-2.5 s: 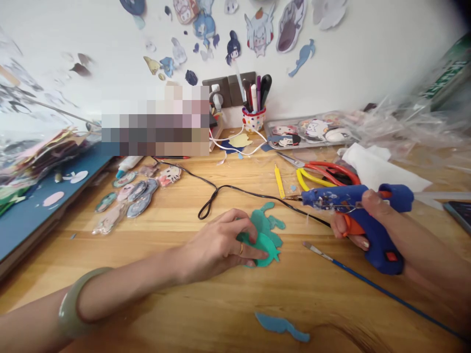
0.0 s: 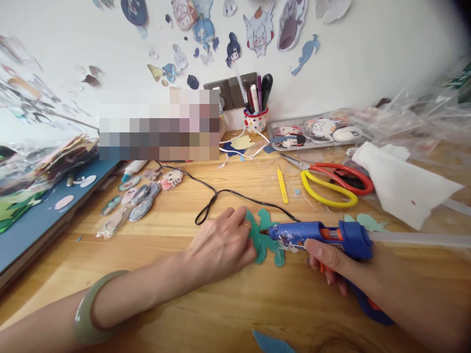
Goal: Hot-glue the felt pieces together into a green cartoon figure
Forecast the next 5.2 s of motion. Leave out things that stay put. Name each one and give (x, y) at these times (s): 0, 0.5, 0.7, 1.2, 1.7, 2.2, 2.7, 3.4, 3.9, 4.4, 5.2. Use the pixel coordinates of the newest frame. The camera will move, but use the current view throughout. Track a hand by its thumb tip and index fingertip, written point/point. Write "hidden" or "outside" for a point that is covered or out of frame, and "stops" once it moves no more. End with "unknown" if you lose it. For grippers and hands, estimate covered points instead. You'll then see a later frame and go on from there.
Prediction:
blue hot glue gun: (330, 242) (353, 234) (367, 221) (331, 203) (259, 206) (239, 210) stops
dark green felt body cutout: (266, 240) (268, 239) (267, 241) (198, 265) (114, 229) hidden hidden (170, 149) (170, 145) (132, 131) (50, 129)
bright green felt head piece: (254, 235) (245, 235) (243, 234) (195, 230) (135, 198) (65, 168) (117, 160) (169, 127) (165, 125) (135, 109) (89, 104)
slim yellow craft tool: (283, 185) (283, 185) (283, 185) (283, 185) (283, 185) (283, 185) (283, 185) (283, 185) (283, 185) (283, 185) (284, 161)
thin blue paintbrush: (398, 315) (398, 315) (398, 315) (398, 315) (398, 315) (398, 315) (398, 315) (398, 315) (459, 278) (329, 248) (329, 248)
left hand: (251, 239)/(241, 243) (252, 243)/(236, 225) (254, 257)/(238, 226) (213, 234)/(213, 203) (174, 197)/(180, 168) (179, 182)/(163, 128) (220, 189)/(216, 201) (210, 156)/(214, 152) (196, 153)/(202, 138) (185, 143)/(194, 137) (169, 134)/(197, 147)
right hand: (304, 238)/(319, 269) (333, 216)/(330, 245) (347, 214)/(336, 226) (316, 219)/(313, 205) (274, 211)/(262, 195) (190, 179)/(187, 161) (214, 162)/(205, 166) (447, 171)/(422, 168) (332, 246)/(319, 247) (297, 175)/(300, 183) (284, 166)/(292, 169)

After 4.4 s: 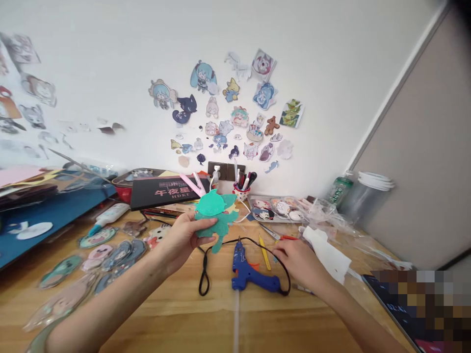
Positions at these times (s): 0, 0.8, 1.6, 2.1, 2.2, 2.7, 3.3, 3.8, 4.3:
dark green felt body cutout: (219, 225) (227, 233) (230, 251) (235, 249) (235, 247) (253, 275) (252, 321) outside outside
bright green felt head piece: (210, 205) (221, 213) (228, 250) (231, 224) (231, 223) (247, 247) (244, 284) (262, 337) (252, 348)
slim yellow craft tool: (264, 253) (266, 233) (250, 244) hidden hidden hidden hidden hidden hidden
left hand: (220, 221)/(222, 215) (225, 222)/(231, 227) (233, 250)/(246, 249) (238, 239)/(243, 236) (240, 247)/(243, 237) (257, 278)/(259, 266) (250, 302)/(247, 298) outside outside
right hand: (277, 246)/(279, 252) (266, 236)/(271, 239) (242, 244)/(234, 241) (292, 233)/(296, 242) (291, 250)/(292, 252) (261, 247)/(261, 236) (277, 245)/(274, 264) (278, 339)/(276, 328) (324, 282)/(321, 278)

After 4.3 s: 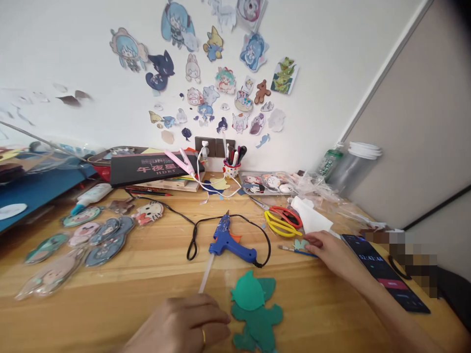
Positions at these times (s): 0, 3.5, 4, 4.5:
pale mint felt hair piece: (302, 245) (236, 302) (236, 303) (241, 293)
right hand: (308, 243)/(305, 240) (248, 317)/(240, 292) (252, 316)/(240, 290) (255, 300)/(247, 287)

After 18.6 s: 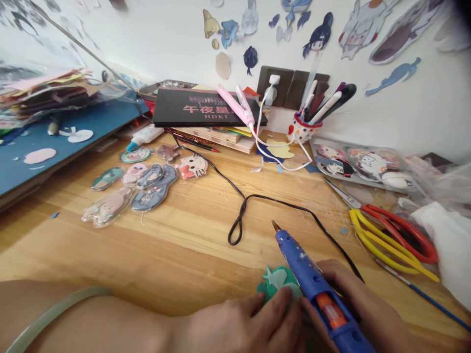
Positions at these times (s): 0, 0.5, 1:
blue hot glue gun: (318, 289) (429, 277) (436, 315)
pale mint felt hair piece: (280, 280) (299, 300) (299, 306)
left hand: outside/(303, 334) (296, 341)/(298, 342) (287, 298)/(297, 301)
right hand: (316, 304)/(303, 289) (397, 275)/(392, 310) (413, 320)/outside

